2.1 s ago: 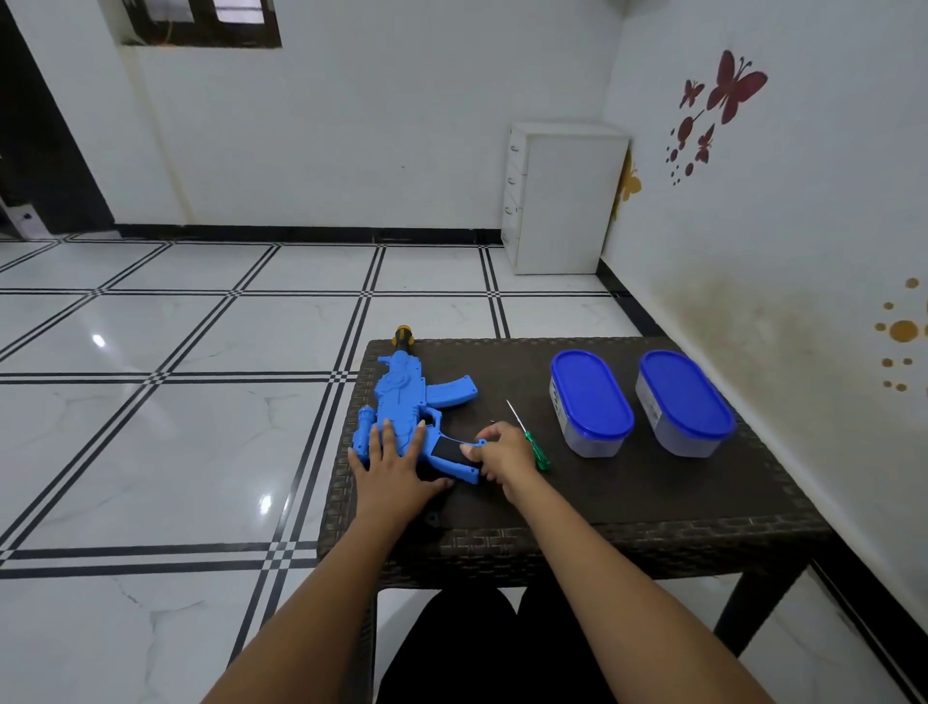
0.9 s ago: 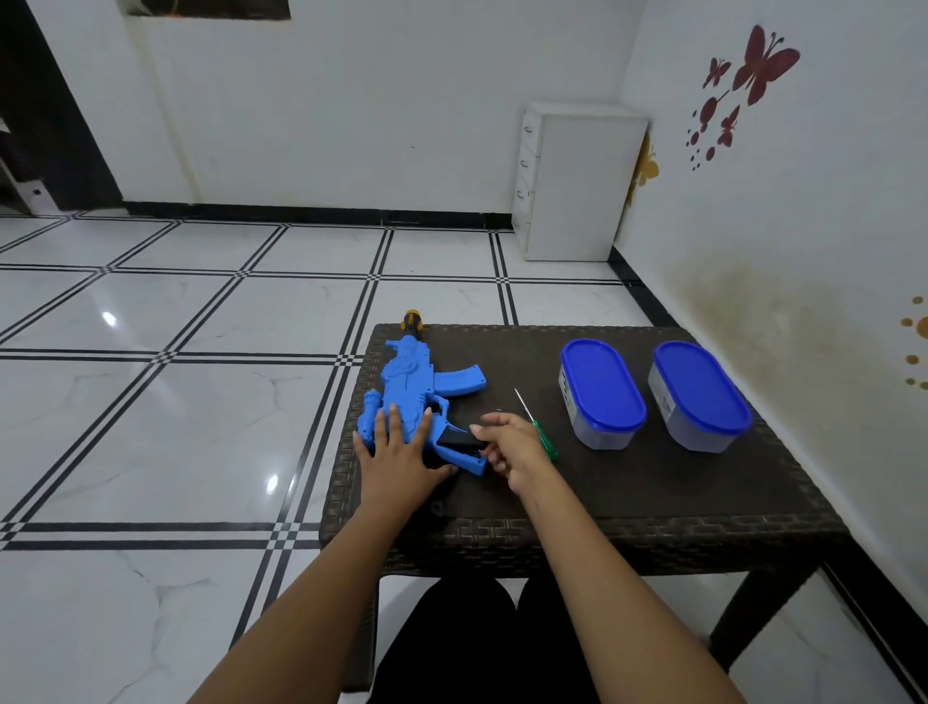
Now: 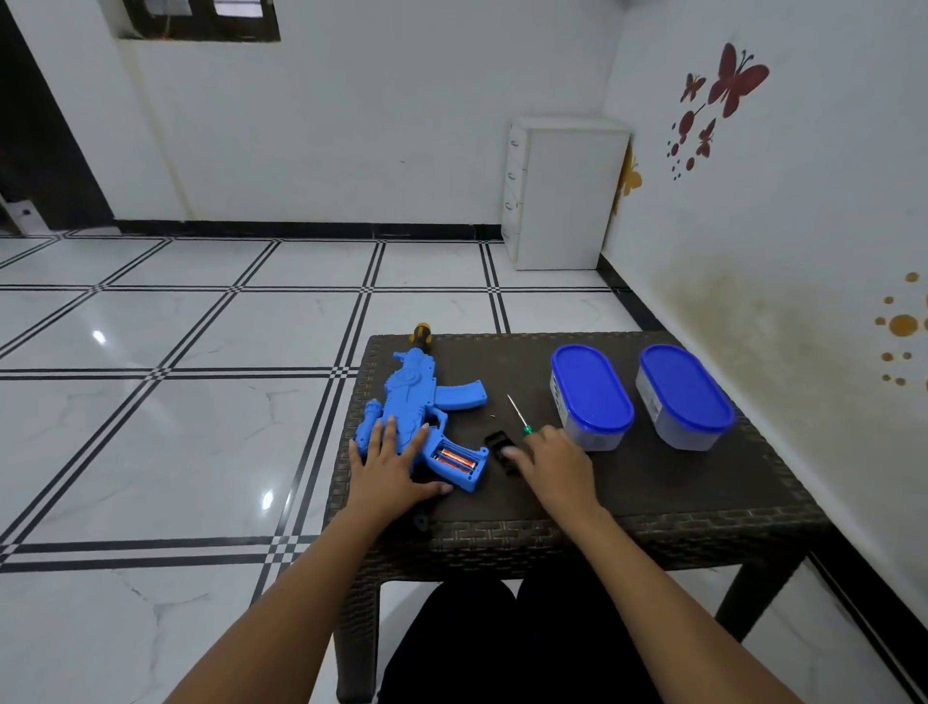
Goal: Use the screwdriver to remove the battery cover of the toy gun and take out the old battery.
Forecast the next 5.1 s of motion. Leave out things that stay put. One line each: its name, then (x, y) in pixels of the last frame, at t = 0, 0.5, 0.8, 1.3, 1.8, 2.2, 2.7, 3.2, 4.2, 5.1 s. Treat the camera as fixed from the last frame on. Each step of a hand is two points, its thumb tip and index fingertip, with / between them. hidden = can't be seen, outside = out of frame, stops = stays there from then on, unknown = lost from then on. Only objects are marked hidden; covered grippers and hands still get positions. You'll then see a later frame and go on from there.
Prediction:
green-handled screwdriver: (526, 428) (529, 425) (503, 437) (476, 445) (489, 463) (508, 449) (467, 394) (429, 421) (546, 461) (472, 449)
red AA battery: (458, 456) (458, 456) (458, 456) (458, 456) (458, 456) (458, 456) (458, 456) (423, 414) hidden hidden
left hand: (449, 480)/(423, 417) (458, 472)/(422, 420) (468, 478)/(419, 418) stops
right hand: (509, 441)/(526, 435) (546, 393)/(539, 392) (503, 396)/(490, 395) (486, 397)/(474, 402) (482, 409)/(489, 404) (529, 406)/(527, 406) (483, 376)/(471, 383) (426, 405)/(439, 406) (526, 419)/(523, 418) (456, 421)/(472, 421)

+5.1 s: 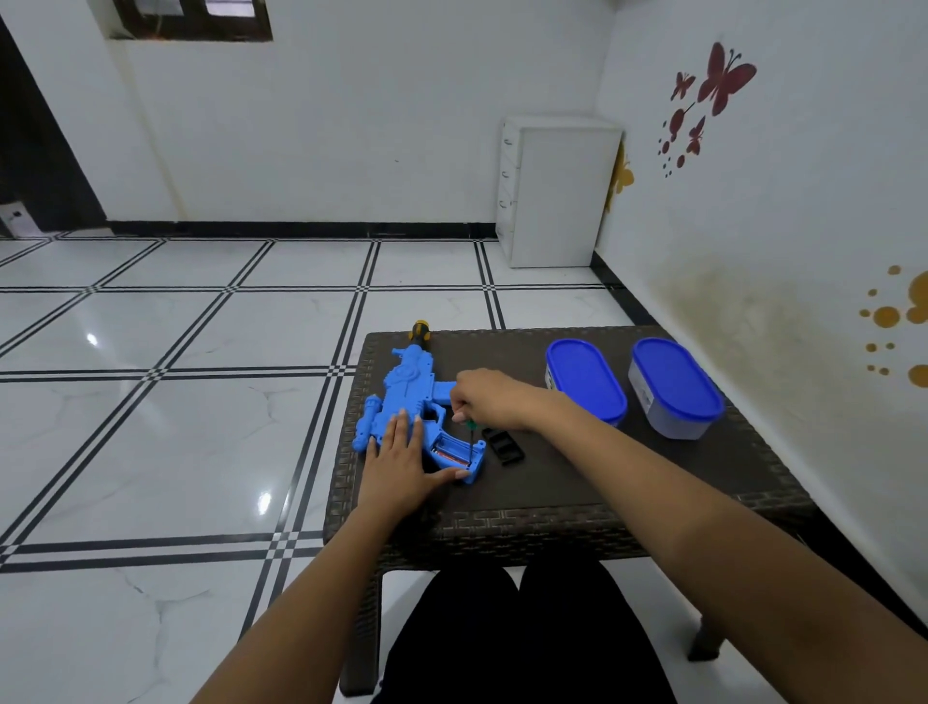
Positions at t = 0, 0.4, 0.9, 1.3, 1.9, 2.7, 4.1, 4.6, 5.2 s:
green-handled screwdriver: (471, 428) (482, 429) (470, 429) (500, 436) (505, 438) (476, 431) (519, 466) (507, 456) (467, 486)
left hand: (464, 466)/(416, 410) (465, 467)/(434, 414) stops
right hand: (454, 413)/(469, 413) (466, 400)/(478, 411) (450, 404)/(463, 414) (496, 406)/(497, 414) (519, 416)/(510, 424) (460, 408)/(472, 413) (528, 459)/(525, 469) (506, 434)/(510, 444) (458, 459)/(465, 461)

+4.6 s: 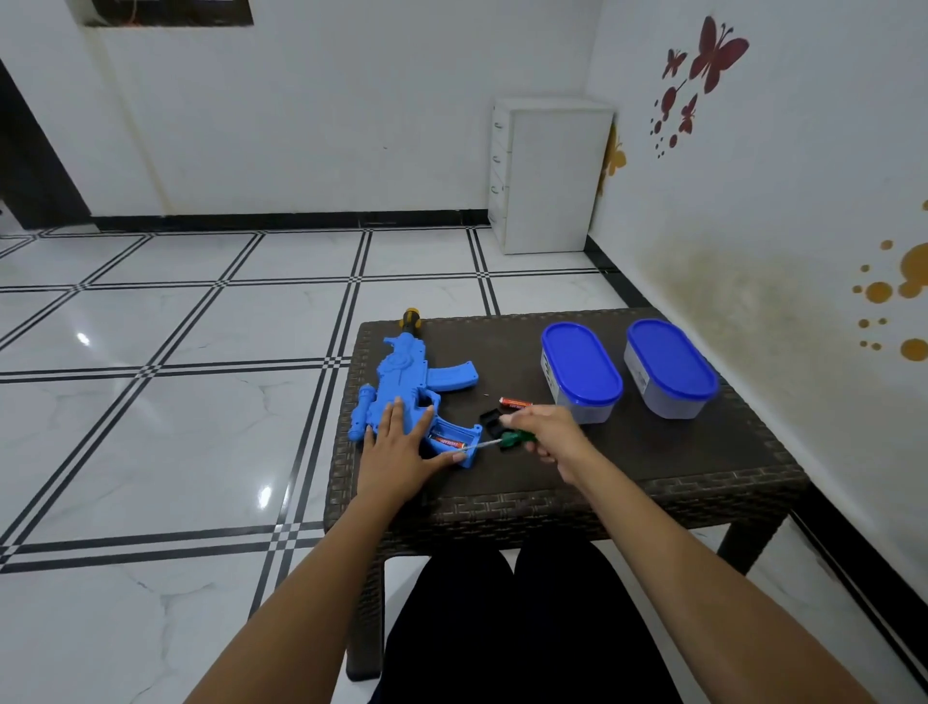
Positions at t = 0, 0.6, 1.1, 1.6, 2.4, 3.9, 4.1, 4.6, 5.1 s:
blue toy gun: (402, 380) (401, 381) (402, 381) (403, 380) (438, 352) (415, 380) stops
green-handled screwdriver: (505, 440) (466, 472) (502, 442) (531, 439) (510, 431) (458, 398) (447, 390) (433, 387) (468, 319)
red AA battery: (450, 441) (452, 443) (492, 399) (507, 420) stops
left hand: (460, 451)/(429, 402) (461, 455)/(429, 400) (461, 454)/(430, 402) (445, 452)/(412, 395) (422, 427)/(379, 348) (454, 431)/(402, 388) (450, 428)/(402, 387) (448, 427)/(403, 387) (462, 435)/(404, 388)
right hand: (503, 418)/(507, 428) (456, 445)/(462, 447) (498, 414)/(510, 424) (528, 403)/(545, 425) (525, 425)/(518, 425) (445, 383)/(455, 393) (433, 369)/(448, 381) (409, 358)/(444, 362) (452, 320)/(460, 330)

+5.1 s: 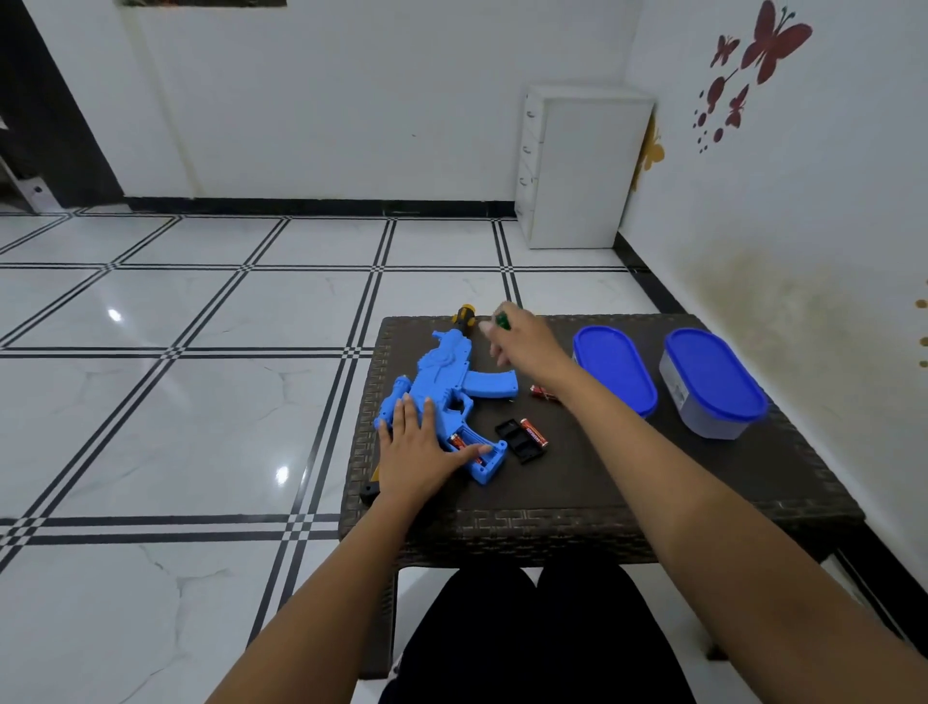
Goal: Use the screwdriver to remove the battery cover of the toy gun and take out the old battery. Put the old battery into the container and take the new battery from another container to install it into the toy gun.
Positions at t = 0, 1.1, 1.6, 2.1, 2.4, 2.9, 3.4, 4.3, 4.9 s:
green-handled screwdriver: (499, 322) hidden (566, 438) (582, 447) stops
red AA battery: (465, 449) hidden (554, 421) (572, 404) stops
clear oval plastic container: (708, 414) (708, 414) (708, 414) (708, 414) (687, 385) (694, 443) (691, 443) (718, 421) (711, 421)
blue oval lid: (715, 373) (715, 373) (715, 373) (715, 373) (719, 364) (720, 407) (724, 402) (790, 436) (805, 444)
left hand: (486, 445)/(427, 390) (482, 446)/(408, 392) (474, 443)/(406, 389) (479, 436)/(421, 389) (574, 418)/(523, 368) (725, 489)/(688, 428) (716, 466)/(681, 411) (731, 460)/(699, 415) (535, 443)/(490, 447)
right hand: (482, 323)/(489, 334) (532, 420)/(554, 424) (565, 449)/(569, 429) (580, 407)/(577, 393) (678, 399)/(705, 373) (717, 454)/(715, 414) (711, 447)/(712, 418) (823, 469)/(814, 458) (650, 375)/(641, 363)

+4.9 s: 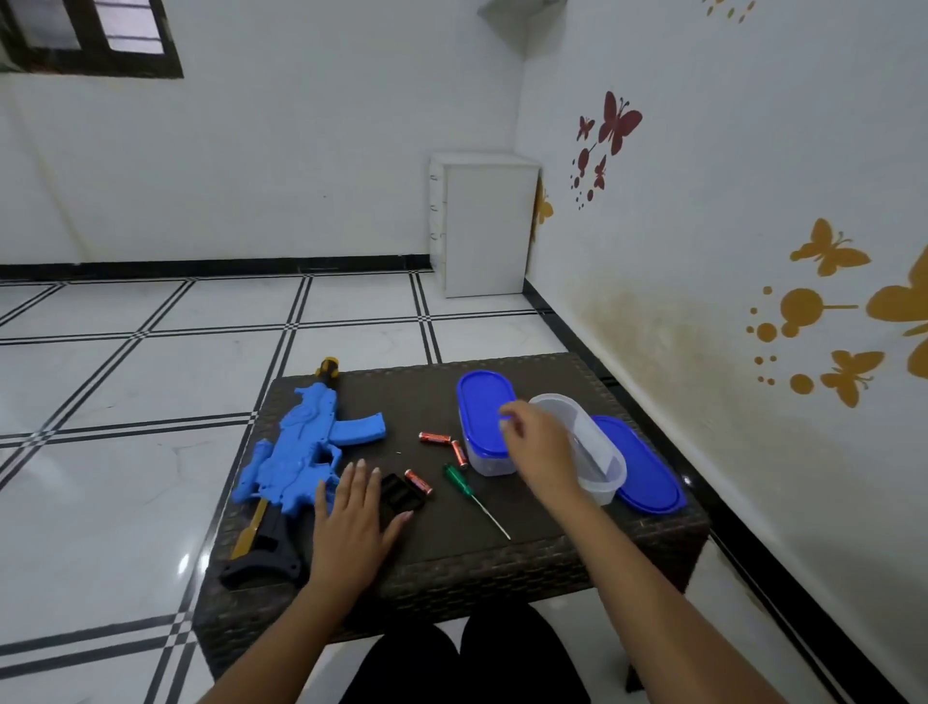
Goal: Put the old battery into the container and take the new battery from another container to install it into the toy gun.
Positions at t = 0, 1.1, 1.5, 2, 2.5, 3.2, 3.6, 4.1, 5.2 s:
red AA battery: (434, 437) (410, 426) (583, 468) (576, 466) (576, 466) (576, 466) (576, 466) (576, 466) hidden
clear oval plastic container: (584, 454) (584, 454) (584, 454) (584, 454) (584, 454) (584, 454) (584, 454) (575, 450) (583, 488)
blue oval lid: (638, 464) (638, 464) (638, 464) (638, 464) (638, 464) (638, 464) (638, 464) (642, 456) (585, 436)
left hand: (410, 495)/(377, 505) (403, 501)/(355, 460) (410, 507)/(355, 466) (403, 511)/(354, 466) (404, 506)/(356, 459) (410, 510)/(368, 520) (452, 483)/(418, 498) (581, 465)/(562, 476) (573, 446)/(570, 462)
right hand: (511, 416)/(506, 405) (421, 424)/(421, 423) (576, 458)/(583, 449) (461, 414)/(463, 403) (410, 480)/(418, 473) (569, 463)/(568, 465) (594, 440)/(583, 431) (617, 494)/(639, 472) (616, 436)/(622, 454)

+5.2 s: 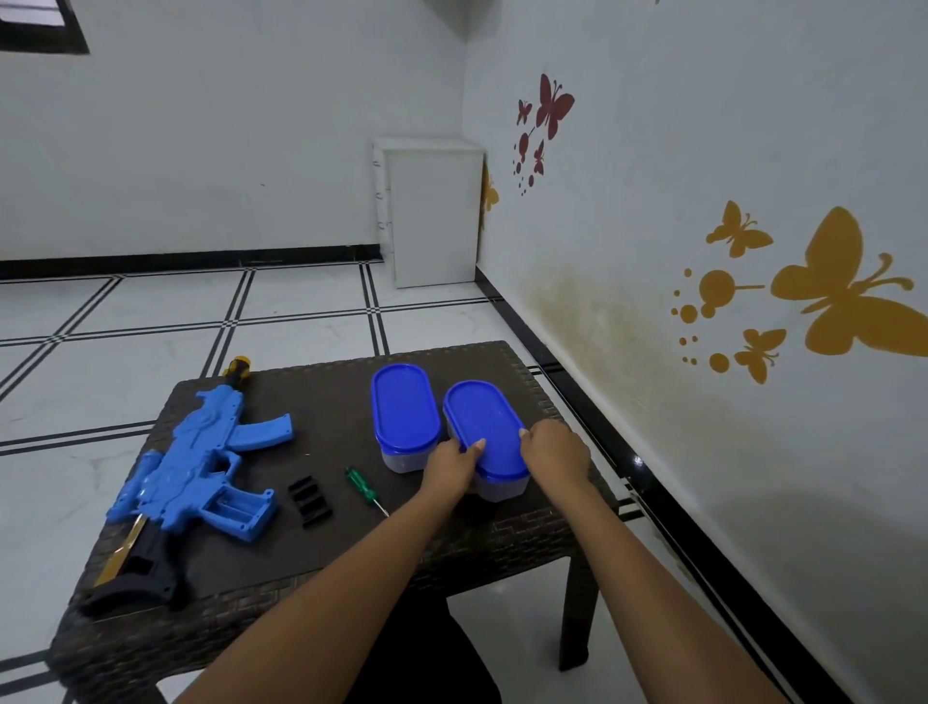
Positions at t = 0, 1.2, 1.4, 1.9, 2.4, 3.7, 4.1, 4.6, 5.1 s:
clear oval plastic container: (494, 479) (493, 484) (492, 483) (486, 475) (487, 411) (445, 403) (445, 403) (445, 403) hidden
blue oval lid: (486, 428) (492, 431) (491, 433) (487, 430) (497, 379) (486, 378) stops
blue oval lid: (405, 406) (405, 406) (405, 406) (405, 406) (405, 406) (384, 392) (382, 383) (408, 357) (455, 419)
left hand: (482, 438)/(481, 454) (445, 395)/(455, 403) (445, 398)/(451, 404) (464, 423)/(465, 441) (451, 339)/(449, 353) (389, 451)/(361, 402) (401, 451)/(368, 405) (400, 453)/(369, 410) (390, 449)/(378, 413)
right hand: (527, 425)/(535, 443) (487, 385)/(494, 390) (489, 385)/(496, 395) (531, 442)/(527, 454) (526, 399)/(531, 405) (365, 437)/(392, 426) (372, 396)/(391, 418) (443, 346)/(434, 362) (500, 429)/(501, 421)

